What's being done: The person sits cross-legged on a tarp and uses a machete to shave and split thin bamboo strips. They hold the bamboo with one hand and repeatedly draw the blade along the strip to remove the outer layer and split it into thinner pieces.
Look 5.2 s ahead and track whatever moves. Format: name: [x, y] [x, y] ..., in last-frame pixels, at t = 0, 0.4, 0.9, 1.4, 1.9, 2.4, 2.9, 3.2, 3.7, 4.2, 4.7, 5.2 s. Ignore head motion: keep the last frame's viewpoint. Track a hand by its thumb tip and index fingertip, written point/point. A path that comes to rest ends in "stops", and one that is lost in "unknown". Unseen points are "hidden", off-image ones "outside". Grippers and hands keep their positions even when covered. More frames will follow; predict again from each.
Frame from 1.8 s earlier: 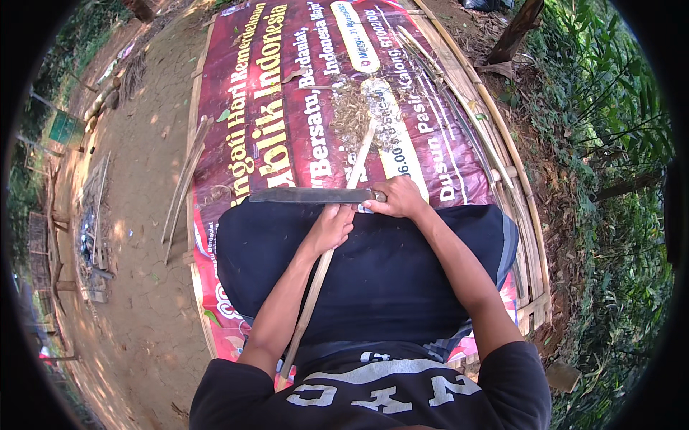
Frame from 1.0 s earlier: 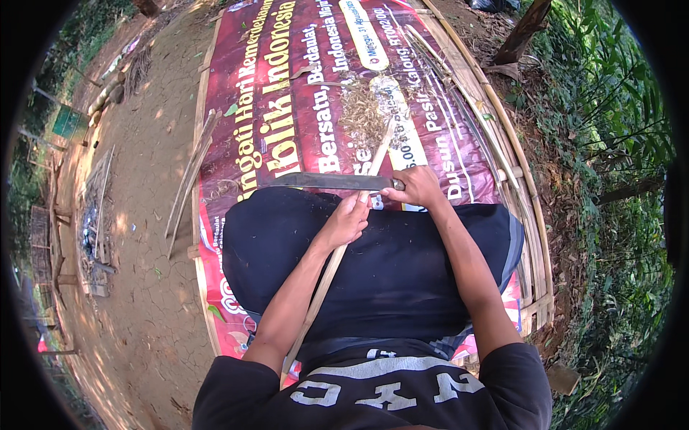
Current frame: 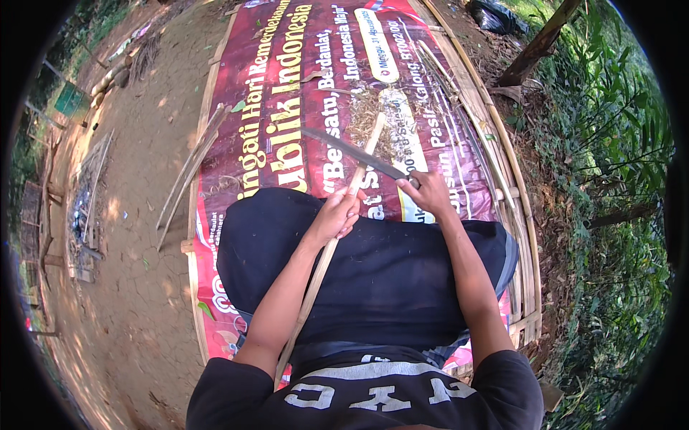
machete: [364, 158] [350, 175] [367, 168] [390, 155] [339, 187] [432, 135] [323, 199] [328, 191] [398, 134] [351, 164] [333, 186] [325, 196]
left hand: [354, 190]/[362, 201] [362, 201]/[367, 216] [362, 198]/[367, 211] [362, 191]/[368, 205] [361, 202]/[365, 216] [349, 186]/[364, 200] [360, 200]/[366, 217] [355, 194]/[360, 213] [348, 200]/[357, 217] [352, 201]/[356, 216] [365, 205]/[367, 212] [359, 207]/[358, 220]
right hand: [397, 181]/[414, 185] [384, 198]/[398, 191] [400, 186]/[416, 183] [416, 178]/[432, 179] [382, 200]/[404, 197] [436, 155]/[440, 173] [366, 214]/[383, 209] [374, 207]/[389, 201] [417, 166]/[427, 179] [389, 186]/[406, 191] [373, 202]/[389, 203] [365, 212]/[382, 208]

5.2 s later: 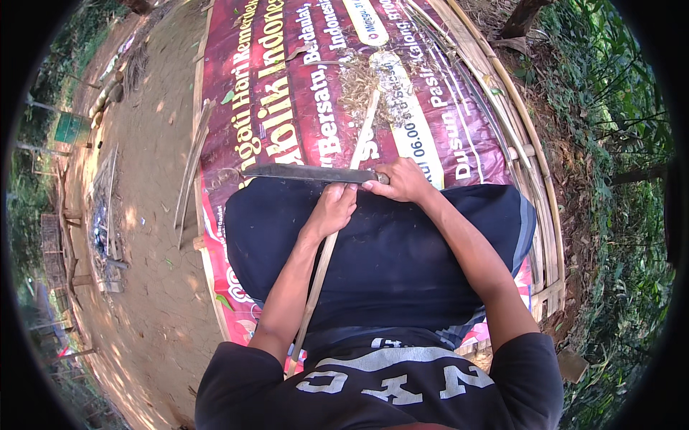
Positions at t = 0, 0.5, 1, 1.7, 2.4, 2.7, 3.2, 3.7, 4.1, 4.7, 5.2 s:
machete: [321, 174] [334, 165] [421, 89] [328, 157] [316, 181] [332, 152] [452, 95] [312, 183] [319, 177] [335, 150] [332, 154]
long thin bamboo strip: [332, 239] [327, 237] [323, 241] [338, 228] [337, 230] [333, 230] [332, 228] [334, 230] [331, 232] [340, 221] [335, 230]
left hand: [357, 182]/[358, 196] [350, 178]/[356, 186] [340, 185]/[349, 193] [355, 167]/[365, 170] [353, 173]/[362, 188] [344, 169]/[353, 187] [341, 170]/[353, 185] [348, 172]/[356, 187] [343, 171]/[351, 188] [351, 162]/[361, 177] [344, 170]/[351, 186]
right hand: [365, 186]/[384, 179] [378, 176]/[395, 165] [439, 119]/[456, 134] [370, 172]/[384, 168] [363, 188]/[383, 179] [374, 170]/[391, 163] [455, 122]/[456, 119] [360, 192]/[380, 184] [368, 178]/[386, 169] [376, 165]/[396, 169] [373, 167]/[393, 165]

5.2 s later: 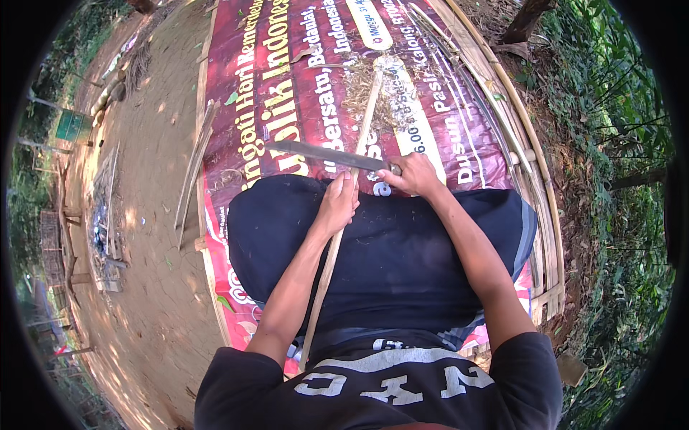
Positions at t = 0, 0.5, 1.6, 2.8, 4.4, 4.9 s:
machete: [337, 157] [336, 152] [351, 138] [335, 150] [374, 107] [333, 144]
long thin bamboo strip: [339, 232] [344, 226] [340, 223] [336, 224] [327, 210] [336, 209]
left hand: [349, 173]/[355, 189] [353, 166]/[361, 181] [349, 163]/[360, 180] [344, 163]/[353, 182] [334, 152]/[343, 173] [350, 146]/[358, 164]
right hand: [378, 170]/[397, 169] [377, 170]/[394, 174] [390, 161]/[404, 165] [379, 168]/[398, 167] [401, 133]/[419, 149] [378, 165]/[396, 168]

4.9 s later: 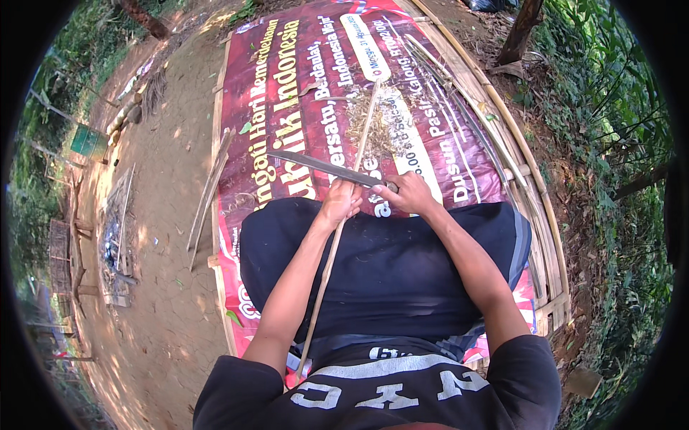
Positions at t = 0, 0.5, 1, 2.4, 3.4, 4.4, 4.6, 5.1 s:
machete: [336, 170] [323, 205] [392, 117] [339, 168] [321, 186] [355, 150] [376, 139] [378, 141]
long thin bamboo strip: [339, 228] [325, 253] [335, 265] [327, 251] [323, 253] [343, 241] [342, 256] [350, 243]
left hand: [351, 171]/[358, 186] [339, 199]/[342, 221] [337, 238]/[343, 257] [331, 216]/[336, 235] [330, 199]/[336, 218] [353, 192]/[362, 202] [356, 207]/[362, 219] [358, 195]/[368, 206]
right hand: [376, 187]/[394, 190] [366, 211]/[385, 201] [408, 147]/[421, 163] [376, 184]/[393, 182] [367, 195]/[385, 195] [393, 175]/[411, 185] [402, 162]/[421, 175] [403, 166]/[414, 181]

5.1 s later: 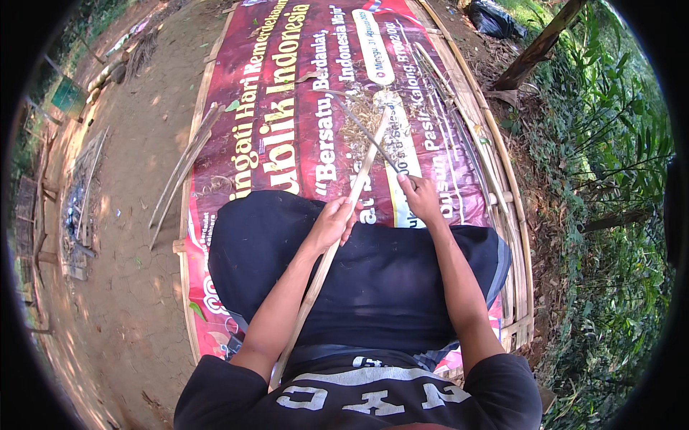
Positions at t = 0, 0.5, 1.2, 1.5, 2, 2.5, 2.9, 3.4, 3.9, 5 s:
machete: [377, 145] [315, 197] [323, 184] [356, 153] [329, 191] [359, 150] [319, 198] [348, 159] [379, 138] [330, 168]
right hand: [399, 176]/[405, 191] [357, 216]/[372, 210] [365, 203]/[381, 200] [385, 183]/[399, 188] [370, 199]/[385, 196] [388, 182]/[402, 192] [361, 217]/[375, 209] [379, 189]/[395, 193] [399, 170]/[412, 186] [368, 193]/[381, 200]

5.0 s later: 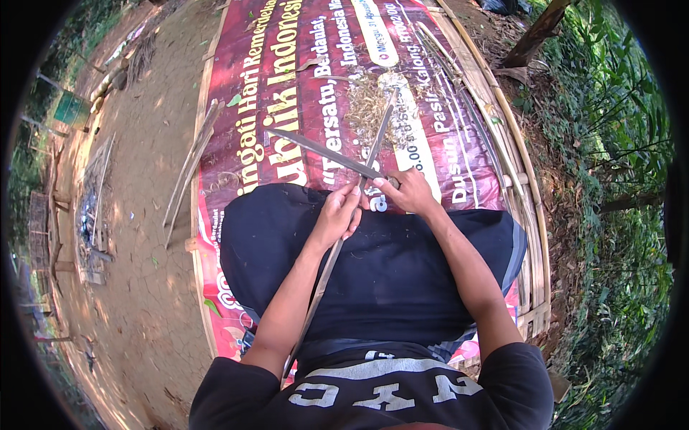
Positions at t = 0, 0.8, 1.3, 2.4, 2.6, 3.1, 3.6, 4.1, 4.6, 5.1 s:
machete: [335, 157] [385, 121] [339, 155] [345, 177] [369, 142] [415, 117] [320, 189] [431, 116] [337, 157] [323, 197]
left hand: [361, 190]/[365, 198] [363, 208]/[368, 206] [368, 196]/[372, 210] [362, 191]/[359, 197] [352, 200]/[352, 210] [347, 185]/[364, 199] [354, 193]/[359, 212] [346, 202]/[355, 222] [346, 190]/[355, 194] [354, 198]/[362, 211]
right hand: [376, 180]/[390, 187] [406, 152]/[421, 168] [379, 178]/[394, 187] [385, 189]/[399, 181] [406, 167]/[421, 168] [429, 146]/[433, 168] [366, 202]/[381, 191] [439, 135]/[444, 157] [379, 177]/[394, 183] [367, 206]/[385, 197]

